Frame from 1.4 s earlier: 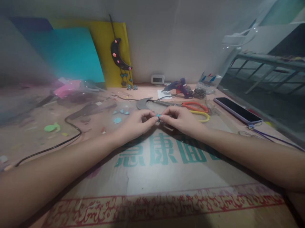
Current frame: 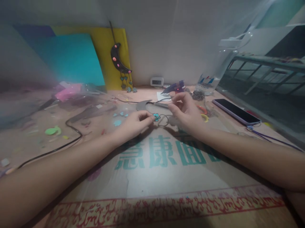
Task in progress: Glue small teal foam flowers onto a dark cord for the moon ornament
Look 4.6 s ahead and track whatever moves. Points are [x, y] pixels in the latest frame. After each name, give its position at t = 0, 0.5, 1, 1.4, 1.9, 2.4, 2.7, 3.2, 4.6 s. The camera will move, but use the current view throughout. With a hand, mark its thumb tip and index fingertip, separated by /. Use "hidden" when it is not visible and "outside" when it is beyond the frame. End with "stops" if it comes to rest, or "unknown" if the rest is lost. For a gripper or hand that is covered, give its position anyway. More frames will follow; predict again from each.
teal foam flower: [156, 117] [157, 116] [160, 112] [160, 113] [159, 115] [164, 107] [165, 105] [160, 112] [159, 116]
left hand: [156, 117]/[153, 124] [157, 117]/[154, 123] [151, 110]/[155, 118] [153, 116]/[155, 114] [158, 124]/[159, 121] [157, 121]/[156, 126] [156, 120]/[152, 123] [158, 120]/[158, 121] [156, 120]/[153, 120]
right hand: [167, 106]/[169, 106] [159, 117]/[158, 118] [162, 109]/[165, 114] [162, 110]/[165, 116] [161, 113]/[163, 117] [165, 105]/[168, 111] [167, 102]/[170, 109] [162, 111]/[163, 114] [161, 116]/[164, 120]

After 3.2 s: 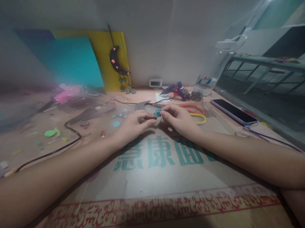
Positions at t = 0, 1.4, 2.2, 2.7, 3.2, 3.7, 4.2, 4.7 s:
teal foam flower: [158, 113] [157, 117] [165, 105] [158, 116] [156, 118] stops
left hand: [156, 121]/[156, 122] [154, 121]/[152, 121] [146, 118]/[146, 122] [152, 114]/[152, 118] [154, 117]/[150, 123] stops
right hand: [160, 112]/[161, 115] [159, 117]/[162, 120] [167, 103]/[171, 109] [160, 114]/[163, 118] [158, 117]/[159, 121] [157, 120]/[158, 123] [158, 116]/[160, 123] [159, 116]/[158, 121]

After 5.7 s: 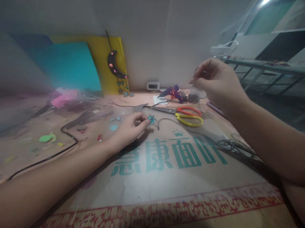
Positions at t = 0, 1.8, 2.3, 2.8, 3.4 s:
thin dark cord: [164, 119] [163, 119] [162, 119] [160, 122] [158, 127]
scissors with red and yellow handles: [178, 113] [179, 106] [198, 112] [191, 118] [186, 119]
right hand: [190, 82]/[196, 77] [180, 112]/[175, 104] [200, 121]/[187, 110] [196, 127]/[183, 118] [189, 130]/[178, 118]

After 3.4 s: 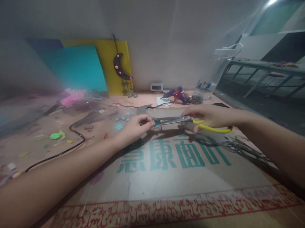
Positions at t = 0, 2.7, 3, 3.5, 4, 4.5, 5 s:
right hand: [192, 131]/[181, 119] [188, 127]/[180, 113] [187, 130]/[180, 115] [189, 127]/[182, 113] [190, 127]/[183, 113] [188, 128]/[181, 115] [188, 129]/[183, 116]

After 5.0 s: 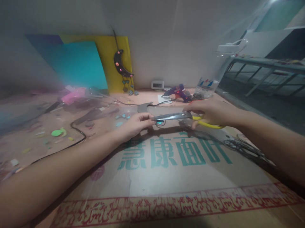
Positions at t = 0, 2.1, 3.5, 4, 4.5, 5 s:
teal foam flower: [161, 123] [158, 138] stops
thin dark cord: [161, 127] [168, 118] [161, 125] [161, 120] [161, 122] [162, 124]
scissors with red and yellow handles: [190, 116] [188, 104] [185, 110] stops
left hand: [157, 123]/[153, 126] [157, 130]/[154, 133] [159, 124]/[159, 115] [156, 121]/[155, 124] stops
right hand: [189, 127]/[184, 114] [186, 112]/[185, 101] [164, 120]/[166, 127] [164, 120]/[159, 116] [165, 121]/[165, 122] [166, 117]/[163, 118]

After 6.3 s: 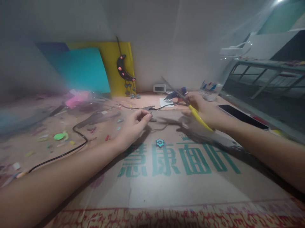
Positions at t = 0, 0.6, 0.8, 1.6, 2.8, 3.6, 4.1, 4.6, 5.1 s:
thin dark cord: [161, 122] [158, 128] [159, 129] [160, 130] [160, 129] [159, 129] [161, 130] [164, 129] [170, 125]
scissors with red and yellow handles: [181, 117] [179, 121] [180, 122] [179, 124] [180, 121] hidden hidden [193, 116] [193, 116]
left hand: [151, 115]/[151, 119] [149, 117]/[150, 118] [150, 121]/[152, 121] [149, 125]/[155, 121] [151, 118]/[151, 122] [153, 114]/[151, 117] [154, 116]/[152, 117] [161, 127]/[162, 126] [156, 133]/[162, 129]

